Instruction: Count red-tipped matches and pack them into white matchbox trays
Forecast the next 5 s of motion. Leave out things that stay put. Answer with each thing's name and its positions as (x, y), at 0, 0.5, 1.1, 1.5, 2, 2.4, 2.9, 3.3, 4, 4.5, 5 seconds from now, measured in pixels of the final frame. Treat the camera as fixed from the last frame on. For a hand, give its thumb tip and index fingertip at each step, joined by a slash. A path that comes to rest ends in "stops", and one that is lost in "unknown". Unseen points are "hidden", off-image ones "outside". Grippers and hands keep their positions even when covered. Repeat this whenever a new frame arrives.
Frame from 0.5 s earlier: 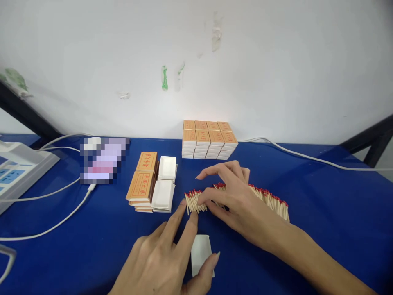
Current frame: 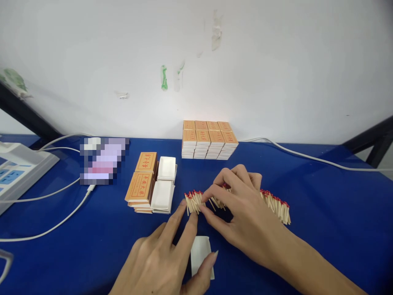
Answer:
red-tipped match: hidden hidden hidden hidden (211, 198) (210, 197) (199, 197) (199, 196) hidden hidden hidden
right hand: (204, 199)/(207, 204) (199, 198)/(203, 206) (201, 195)/(204, 203) (208, 193)/(213, 201) (218, 195)/(220, 206) (220, 195)/(222, 209) (205, 194)/(205, 204) (203, 193)/(208, 205) (207, 192)/(199, 193) (209, 195)/(202, 193) (211, 199)/(207, 198)

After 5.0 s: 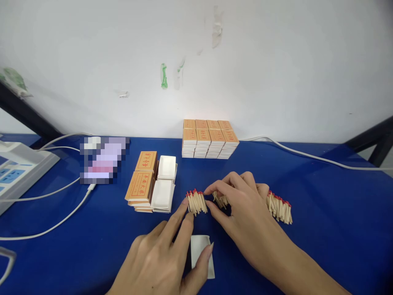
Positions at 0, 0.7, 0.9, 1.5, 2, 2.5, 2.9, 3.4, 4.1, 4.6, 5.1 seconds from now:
red-tipped match: hidden hidden hidden hidden (215, 194) (213, 190) (207, 187) (203, 190) (205, 189) (201, 199) hidden
left hand: (205, 244)/(199, 210) (186, 241)/(195, 227) (187, 239)/(196, 233) (186, 239)/(193, 244) (186, 240)/(190, 249) (186, 241)/(189, 250) (186, 241)/(189, 250) (187, 242)/(188, 251) (187, 241)/(189, 250) (188, 242)/(191, 249) (187, 243)/(190, 253)
right hand: (211, 198)/(207, 197) (195, 208)/(191, 192) (195, 206)/(195, 191) (215, 194)/(214, 204) (221, 189)/(224, 195) (213, 185)/(224, 200) (219, 187)/(223, 202) (213, 189)/(216, 195) (214, 192)/(216, 204) (205, 198)/(211, 210) (221, 191)/(223, 205)

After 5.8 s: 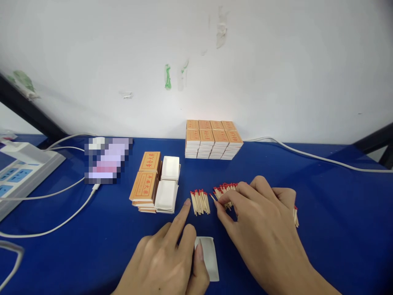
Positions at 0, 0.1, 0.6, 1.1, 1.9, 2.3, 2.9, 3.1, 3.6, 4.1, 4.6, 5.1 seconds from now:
red-tipped match: (214, 198) (215, 198) (206, 199) hidden hidden hidden hidden hidden hidden hidden hidden hidden
red-tipped match: hidden hidden hidden (217, 192) (210, 194) (202, 197) hidden hidden hidden hidden hidden hidden
red-tipped match: hidden hidden hidden hidden hidden hidden hidden hidden (216, 197) (216, 202) (207, 195) (204, 196)
right hand: (224, 198)/(226, 214) (224, 197)/(226, 214) (211, 196)/(216, 209) (224, 190)/(227, 204) (217, 194)/(221, 207) (209, 194)/(218, 211) (222, 199)/(223, 213) (220, 198)/(221, 212) (227, 195)/(228, 213) (228, 202)/(227, 219) (209, 196)/(211, 206) (205, 195)/(207, 209)

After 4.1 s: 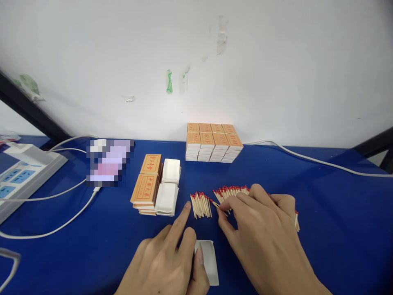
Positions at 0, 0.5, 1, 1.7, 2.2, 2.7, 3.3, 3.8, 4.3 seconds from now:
red-tipped match: (216, 205) (207, 198) (204, 199) (203, 200) hidden hidden hidden hidden hidden
red-tipped match: hidden hidden hidden hidden (211, 199) (212, 196) (204, 198) (200, 196) hidden
left hand: (188, 247)/(192, 255) (187, 249)/(191, 255) (189, 247)/(193, 254) (189, 246)/(194, 253) (194, 254)/(200, 254) (197, 250)/(200, 249) (196, 246)/(198, 244) (196, 245)/(197, 243) (191, 244)/(191, 247)
right hand: (228, 206)/(227, 222) (209, 199)/(211, 209) (205, 198)/(207, 212) (206, 197)/(210, 209) (219, 198)/(221, 207) (216, 195)/(218, 208) (207, 194)/(213, 210) (209, 197)/(213, 212) (207, 205)/(213, 220)

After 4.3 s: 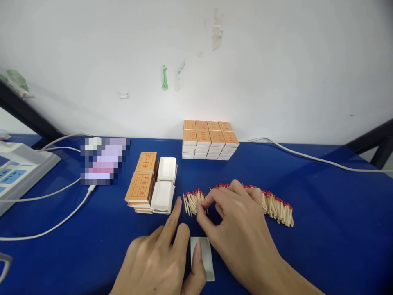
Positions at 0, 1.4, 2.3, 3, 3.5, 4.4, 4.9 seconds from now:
red-tipped match: hidden (209, 195) (200, 193) (200, 198) hidden hidden hidden
left hand: (187, 241)/(187, 244) (189, 242)/(190, 250) (190, 244)/(190, 249) (188, 244)/(190, 253) (186, 245)/(189, 252) (188, 249)/(192, 256) (190, 250)/(194, 260)
right hand: (204, 202)/(209, 217) (224, 198)/(222, 213) (200, 197)/(207, 213) (204, 196)/(209, 212) (206, 191)/(198, 188) (209, 188)/(198, 195) (209, 191)/(201, 200)

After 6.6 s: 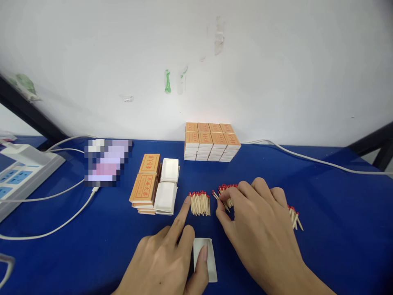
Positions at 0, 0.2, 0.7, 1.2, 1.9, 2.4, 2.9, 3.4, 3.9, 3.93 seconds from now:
red-tipped match: (217, 197) (215, 199) (212, 197) (205, 196) hidden hidden hidden hidden hidden hidden
red-tipped match: hidden hidden hidden hidden hidden (219, 198) (218, 199) (207, 196) (203, 194) (203, 194)
right hand: (228, 197)/(226, 207) (227, 199)/(226, 211) (221, 198)/(224, 212) (208, 196)/(216, 210) (215, 190)/(222, 203) (231, 196)/(230, 207) (228, 196)/(228, 210) (211, 195)/(214, 209) (206, 194)/(208, 207) (206, 194)/(208, 207)

